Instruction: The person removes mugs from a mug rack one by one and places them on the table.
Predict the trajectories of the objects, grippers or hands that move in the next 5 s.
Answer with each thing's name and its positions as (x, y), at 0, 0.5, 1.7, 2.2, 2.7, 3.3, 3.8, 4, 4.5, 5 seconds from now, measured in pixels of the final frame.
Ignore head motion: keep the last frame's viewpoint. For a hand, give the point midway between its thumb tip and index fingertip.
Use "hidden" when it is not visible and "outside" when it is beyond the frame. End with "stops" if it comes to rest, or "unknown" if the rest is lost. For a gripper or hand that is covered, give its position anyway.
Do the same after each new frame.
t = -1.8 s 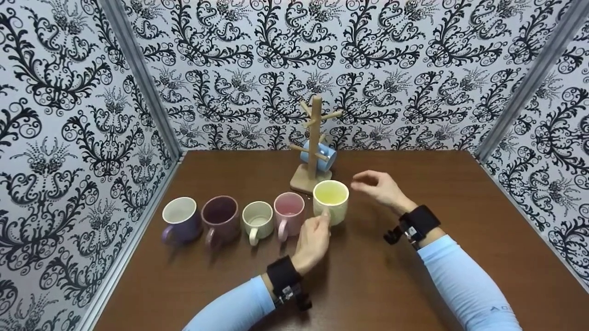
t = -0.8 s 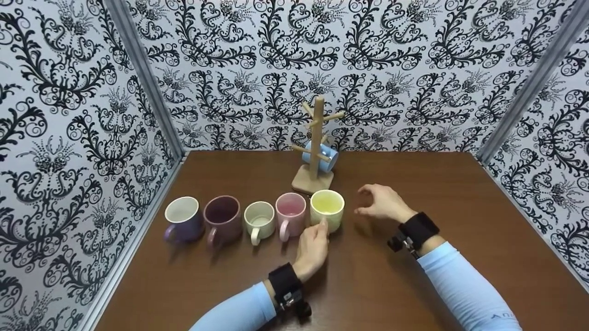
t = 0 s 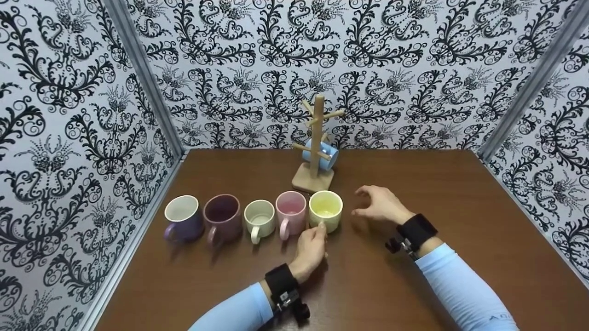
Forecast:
light blue mug: (321, 154) (321, 154) (321, 154) (321, 154) (321, 154) (321, 154) (321, 154) (321, 155) (326, 162) (326, 166)
left hand: (327, 236) (333, 236) (320, 239) (328, 238) (338, 239) (337, 246) (332, 241) (331, 236) (332, 229) (327, 223)
right hand: (357, 206) (357, 207) (351, 184) (347, 146) (335, 115) (318, 108) (314, 111) (312, 112) stops

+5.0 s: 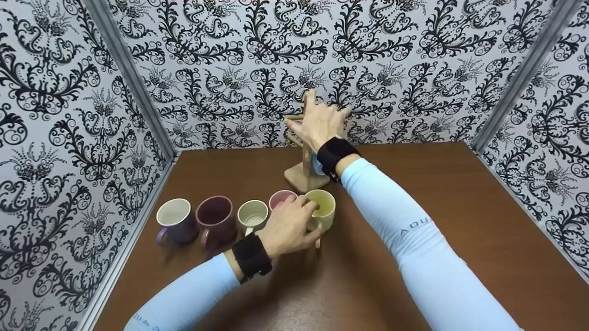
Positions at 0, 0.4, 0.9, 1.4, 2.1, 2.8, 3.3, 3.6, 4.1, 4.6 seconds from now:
light blue mug: (318, 164) (319, 165) (323, 164) (325, 159) (325, 159) (324, 162) (326, 163) (328, 162) (332, 160) (336, 157)
left hand: (321, 221) (320, 220) (320, 219) (321, 224) (326, 233) stops
right hand: (300, 106) (302, 110) (303, 112) (340, 98) (350, 144) (337, 156) (332, 161) (332, 158) (333, 154) (337, 150)

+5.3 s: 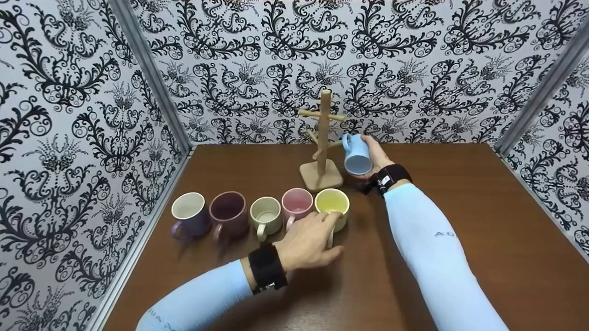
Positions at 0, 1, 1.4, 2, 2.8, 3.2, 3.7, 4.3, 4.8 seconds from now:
light blue mug: (357, 154) (366, 153) (366, 153) (367, 162) (369, 176) (368, 187) (363, 196) (376, 202) (374, 212)
left hand: (342, 236) (345, 232) (345, 230) (342, 227) (352, 200) (357, 192) (357, 208) (376, 227) (377, 243)
right hand: (360, 146) (365, 142) (367, 142) (366, 152) (368, 167) (367, 177) (361, 189) (374, 198) (372, 213)

